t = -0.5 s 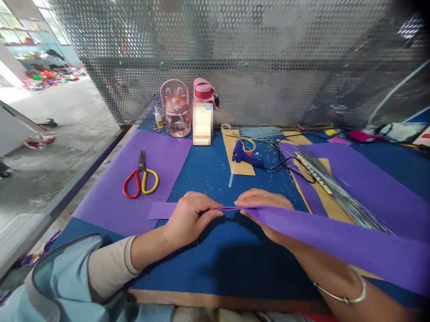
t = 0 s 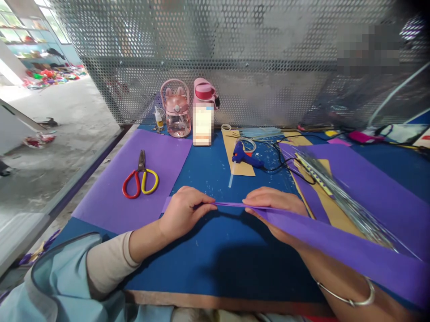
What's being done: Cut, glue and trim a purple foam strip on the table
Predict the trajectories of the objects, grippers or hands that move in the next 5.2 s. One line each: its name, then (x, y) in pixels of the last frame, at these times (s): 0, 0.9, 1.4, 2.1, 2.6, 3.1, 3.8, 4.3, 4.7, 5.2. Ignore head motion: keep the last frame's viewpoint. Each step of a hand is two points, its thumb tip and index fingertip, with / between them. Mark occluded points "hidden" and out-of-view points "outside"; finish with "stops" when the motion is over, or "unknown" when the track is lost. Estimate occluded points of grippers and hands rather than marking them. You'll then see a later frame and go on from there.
purple foam strip: (286, 221) (286, 177) (280, 177) (275, 178) (272, 179) (275, 175) (263, 179) (260, 185) (250, 188) (237, 197)
left hand: (216, 207)/(216, 205) (191, 196)/(190, 193) unknown
right hand: (245, 208)/(243, 209) (283, 180)/(283, 178) (280, 178)/(284, 176) (278, 181)/(281, 177) (274, 185)/(281, 179) (287, 174)/(279, 172) (261, 180)/(254, 180) (251, 184)/(240, 190) (250, 187)/(241, 191) (244, 191)/(233, 196)

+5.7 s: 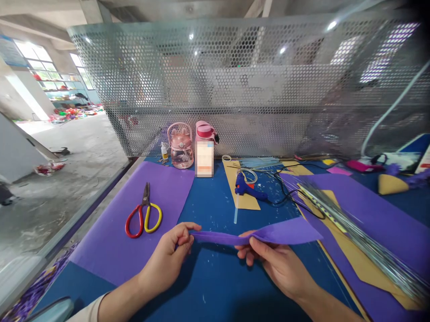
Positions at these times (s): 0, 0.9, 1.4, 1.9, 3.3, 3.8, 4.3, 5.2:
purple foam strip: (239, 241) (224, 248) (204, 255) (199, 223) (190, 225) (191, 227) stops
blue hot glue gun: (245, 187) (245, 187) (245, 187) (245, 187) (252, 197) (258, 253) (253, 255) (262, 242)
left hand: (195, 236)/(180, 247) (207, 257)/(202, 257) (189, 232)/(189, 217) unknown
right hand: (248, 236)/(239, 239) (249, 239)/(248, 246) (249, 258)/(250, 254) (229, 267)/(226, 259) (254, 207)/(253, 196) (265, 261)/(260, 262) (259, 266)/(246, 253) (269, 256)/(260, 256)

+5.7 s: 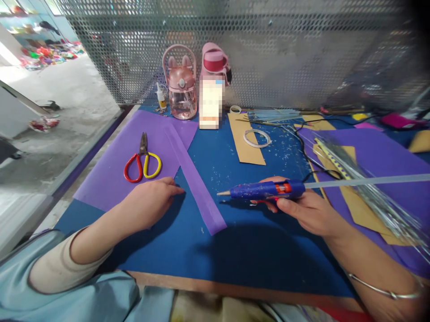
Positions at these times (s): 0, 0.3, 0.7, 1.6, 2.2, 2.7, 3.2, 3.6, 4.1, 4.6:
purple foam strip: (193, 178) (191, 173) (192, 174) (201, 183) stops
blue hot glue gun: (269, 191) (276, 188) (283, 190) (363, 148) (358, 149) (350, 150) (344, 154) (341, 152) (338, 155) (317, 161)
left hand: (169, 196)/(185, 193) (209, 202)/(213, 192) (220, 207)/(220, 205) unknown
right hand: (274, 200)/(260, 196) (285, 198)/(269, 196) (289, 200)/(268, 188) (382, 146)/(340, 156) (373, 150)/(331, 159) (361, 155)/(323, 165) (357, 158)/(320, 165) (352, 158)/(315, 163) (350, 161)/(311, 164) (326, 165)/(300, 172)

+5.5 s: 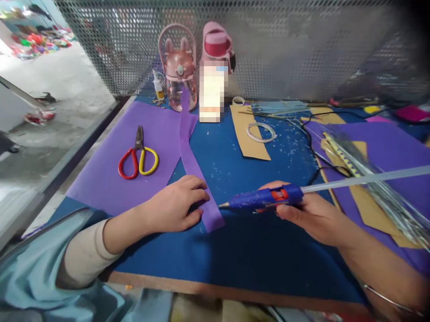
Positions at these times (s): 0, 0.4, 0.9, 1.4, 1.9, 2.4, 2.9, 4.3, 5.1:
purple foam strip: (188, 158) (189, 154) (188, 150) (188, 150) (188, 150) (187, 151) (188, 152) (185, 177) (185, 175)
blue hot glue gun: (265, 198) (258, 210) (256, 209) (255, 206) (256, 195) (289, 146) (267, 140) (271, 141) (271, 141)
left hand: (200, 208)/(212, 203) (198, 211)/(212, 207) (198, 213)/(211, 208) (198, 213)/(211, 207) (198, 213)/(211, 207) (205, 216)/(210, 208) (202, 213)/(209, 209) (219, 217)/(215, 223) (214, 218)/(217, 213)
right hand: (273, 205)/(258, 201) (263, 217)/(255, 216) (264, 217)/(259, 217) (263, 210)/(255, 210) (264, 203)/(252, 191) (286, 163)/(289, 136) (272, 158)/(267, 142) (247, 223)/(243, 228) (241, 216)/(247, 227)

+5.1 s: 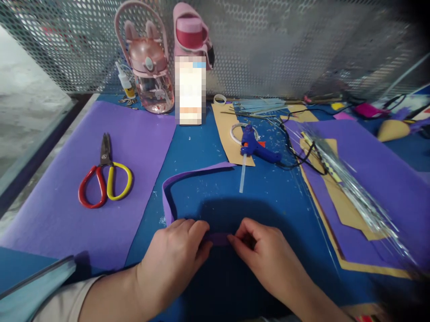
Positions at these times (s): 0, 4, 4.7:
purple foam strip: (166, 193) (169, 200) (172, 205)
left hand: (203, 241)/(205, 235) (194, 232)/(208, 218) (204, 254)/(219, 234)

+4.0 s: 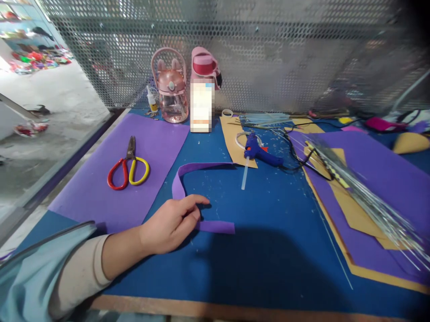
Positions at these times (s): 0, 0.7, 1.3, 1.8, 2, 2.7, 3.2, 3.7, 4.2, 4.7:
purple foam strip: (177, 185) (179, 188) (177, 215) (167, 196) (171, 195) (168, 182) (181, 162) (190, 168) (186, 174) (183, 168)
blue hot glue gun: (257, 150) (257, 150) (257, 150) (257, 150) (257, 150) (257, 150) (257, 150) (257, 150) (255, 150) (283, 132)
left hand: (197, 214)/(210, 205) (204, 234)/(218, 216) (221, 183)/(211, 169) (130, 139)/(121, 131) (132, 144)/(112, 122) (210, 229)/(216, 203) (193, 212)/(194, 193) (183, 197)/(193, 201) (186, 203)/(199, 205) (188, 188)/(195, 184)

